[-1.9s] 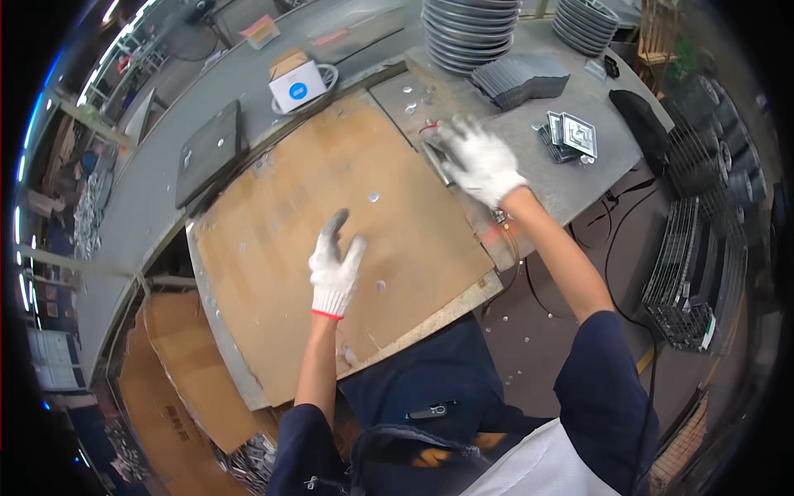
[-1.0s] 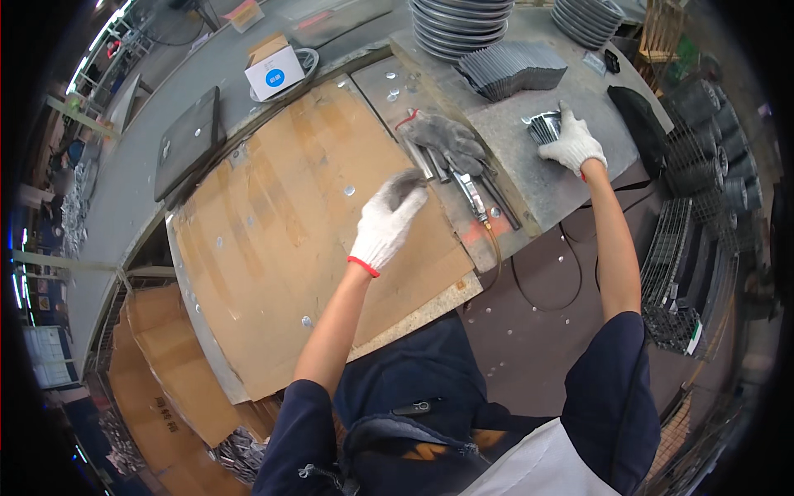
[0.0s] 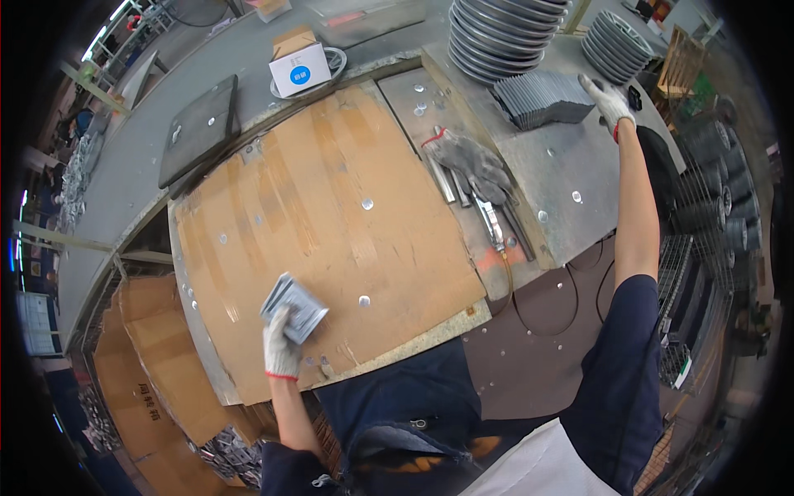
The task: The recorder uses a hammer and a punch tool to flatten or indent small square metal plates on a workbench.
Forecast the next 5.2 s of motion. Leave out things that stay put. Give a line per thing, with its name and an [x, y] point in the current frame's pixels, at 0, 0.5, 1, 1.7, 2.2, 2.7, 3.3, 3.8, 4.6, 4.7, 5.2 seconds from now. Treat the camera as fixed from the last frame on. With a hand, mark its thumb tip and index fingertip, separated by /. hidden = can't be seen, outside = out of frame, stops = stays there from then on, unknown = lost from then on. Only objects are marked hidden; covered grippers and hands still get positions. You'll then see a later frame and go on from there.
short stack of square metal plates: [294, 309] [284, 324] [297, 311] [282, 323] [282, 323] [294, 325] [295, 318] [289, 328] stops
tall stack of square metal plates: [576, 97] [575, 97] [612, 104] [334, 271] [343, 308] stops
handful of square metal plates: hidden hidden hidden hidden hidden hidden hidden [267, 221] [230, 247] [230, 245] [205, 273]
handful of square metal plates: hidden hidden hidden hidden hidden hidden hidden [284, 208] [328, 183] [328, 181] [379, 160]
left hand: [283, 308]/[288, 301] [268, 324]/[273, 316] [283, 316]/[284, 306] [247, 322]/[246, 316] [248, 323]/[255, 316] [266, 311]/[251, 301] [303, 339]/[280, 294] [266, 248]/[259, 201] [236, 274]/[225, 228] [236, 273]/[224, 227] [215, 296]/[200, 253]
right hand: [575, 77]/[588, 85] [579, 89]/[595, 81] [606, 94]/[614, 95] [361, 276]/[356, 223] [380, 341]/[355, 309] [373, 325]/[336, 259] [356, 326]/[326, 283] [301, 229]/[272, 191] [345, 207]/[317, 166] [343, 206]/[316, 164] [392, 187]/[366, 138]

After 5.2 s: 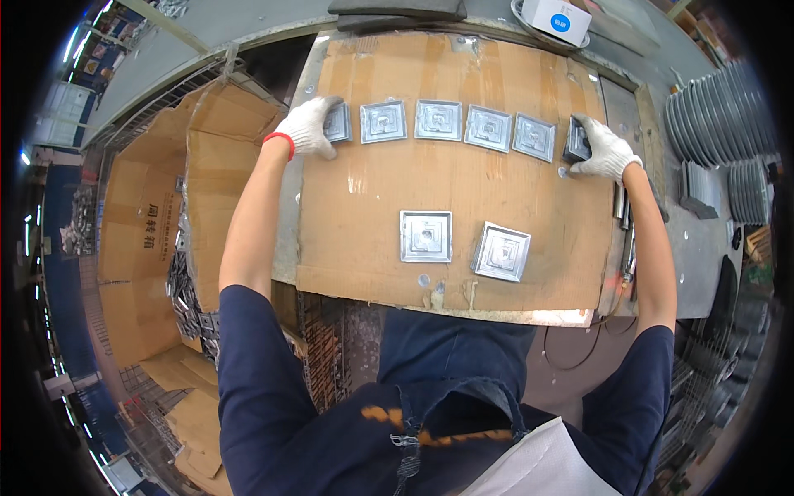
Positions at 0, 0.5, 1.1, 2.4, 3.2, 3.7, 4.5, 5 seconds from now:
short stack of square metal plates: [426, 236] [426, 236] [426, 236] [426, 236] [425, 238] [431, 226] [317, 241] hidden
tall stack of square metal plates: [501, 252] [501, 252] [501, 252] [501, 252] [492, 249] [514, 233] [586, 256] [391, 285]
handful of square metal plates: [335, 123] [408, 146] [416, 155] [318, 185] hidden hidden hidden hidden
handful of square metal plates: [578, 141] [508, 160] [511, 165] [585, 204] hidden hidden hidden hidden
left hand: [332, 153]/[340, 100] [397, 182]/[409, 120] [405, 190]/[418, 129] [321, 217]/[312, 151] [424, 258]/[433, 205] [425, 239]/[435, 195] [323, 267]/[315, 211] [349, 258]/[328, 225]
right hand: [576, 171]/[576, 116] [511, 199]/[505, 133] [510, 204]/[503, 137] [585, 231]/[593, 176] [495, 269]/[495, 216] [511, 252]/[511, 201] [583, 282]/[596, 226] [401, 311]/[391, 254]

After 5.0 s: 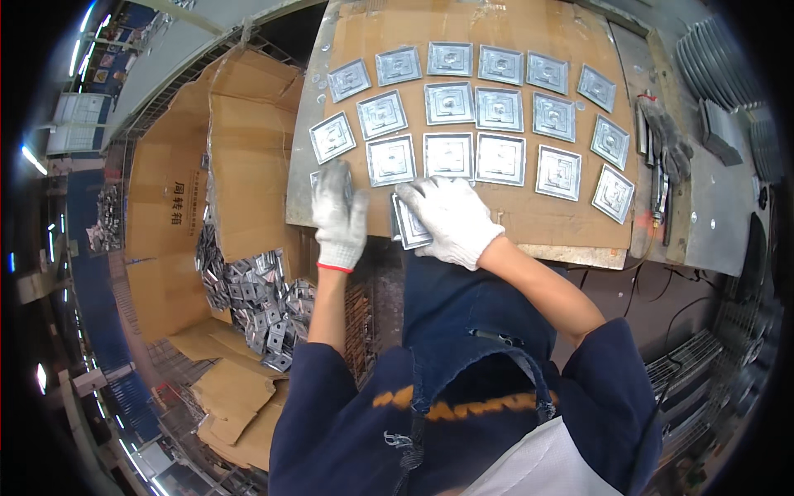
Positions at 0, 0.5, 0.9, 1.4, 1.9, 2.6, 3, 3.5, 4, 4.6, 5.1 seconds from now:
tall stack of square metal plates: [412, 218] [526, 228] hidden hidden hidden hidden hidden hidden hidden hidden hidden
pneumatic file tool: [660, 192] [660, 192] [660, 192] [659, 188] [654, 267] [638, 251] [602, 276] [604, 277] [600, 273] [593, 271] [601, 293]
left hand: [369, 195]/[347, 165] [456, 246]/[455, 198] [493, 250]/[502, 206] [542, 244]/[553, 196] [535, 233]/[544, 183] [539, 245]/[554, 193] [540, 242]/[556, 198] [540, 241]/[557, 200] [537, 244]/[552, 194] unknown
right hand: [425, 249]/[411, 189] [526, 267]/[528, 191] [565, 257]/[571, 220] [653, 188]/[662, 191] [664, 267]/[655, 276] [660, 273]/[619, 236] [595, 300]/[608, 272] [600, 301]/[610, 272] [596, 297]/[607, 269] [593, 295]/[601, 266] [598, 315]/[608, 287]

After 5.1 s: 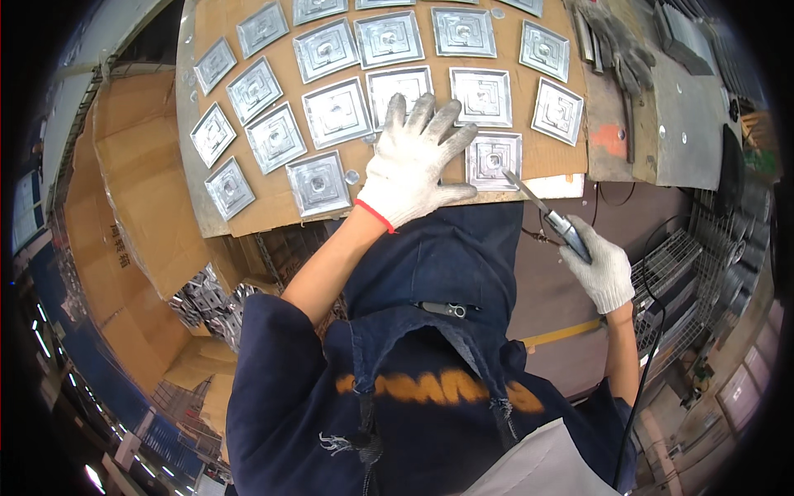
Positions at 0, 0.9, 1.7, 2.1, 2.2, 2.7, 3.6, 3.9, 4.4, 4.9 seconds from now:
pneumatic file tool: [562, 228] [545, 228] [503, 188] [488, 193] [492, 193] [510, 210] [495, 217] [485, 215] [419, 184] [420, 181]
square metal plate: [318, 184] [318, 184] [318, 184] [318, 184] [318, 184] [318, 184] [318, 184] [318, 184] [342, 176] [346, 174]
left hand: [466, 190]/[471, 130] [468, 190]/[470, 129] [399, 204]/[376, 143] [399, 203]/[377, 142] [401, 204]/[379, 143] [401, 202]/[378, 142] [399, 206]/[377, 141] [400, 207]/[375, 140] [325, 216]/[287, 169] [328, 216]/[290, 170]
right hand: [562, 251]/[569, 216] [547, 252]/[554, 215] [516, 218]/[518, 178] [497, 219]/[498, 178] [500, 219]/[502, 178] [522, 236]/[521, 196] [504, 244]/[502, 202] [496, 240]/[494, 198] [434, 213]/[435, 171] [434, 209]/[431, 165]

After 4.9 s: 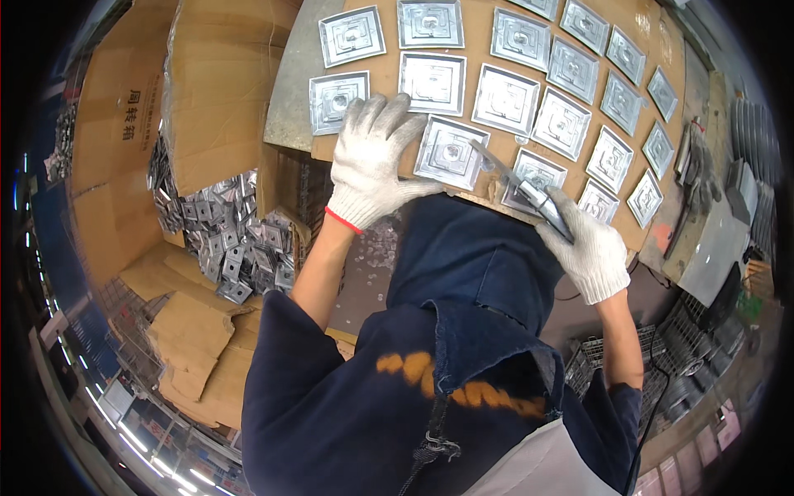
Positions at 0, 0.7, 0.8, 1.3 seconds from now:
pneumatic file tool: [537, 200] [535, 223] [534, 224] [509, 223]
right hand: [540, 230]/[551, 191] [537, 249]/[546, 209] [537, 252]/[546, 211] [516, 252]/[525, 211]

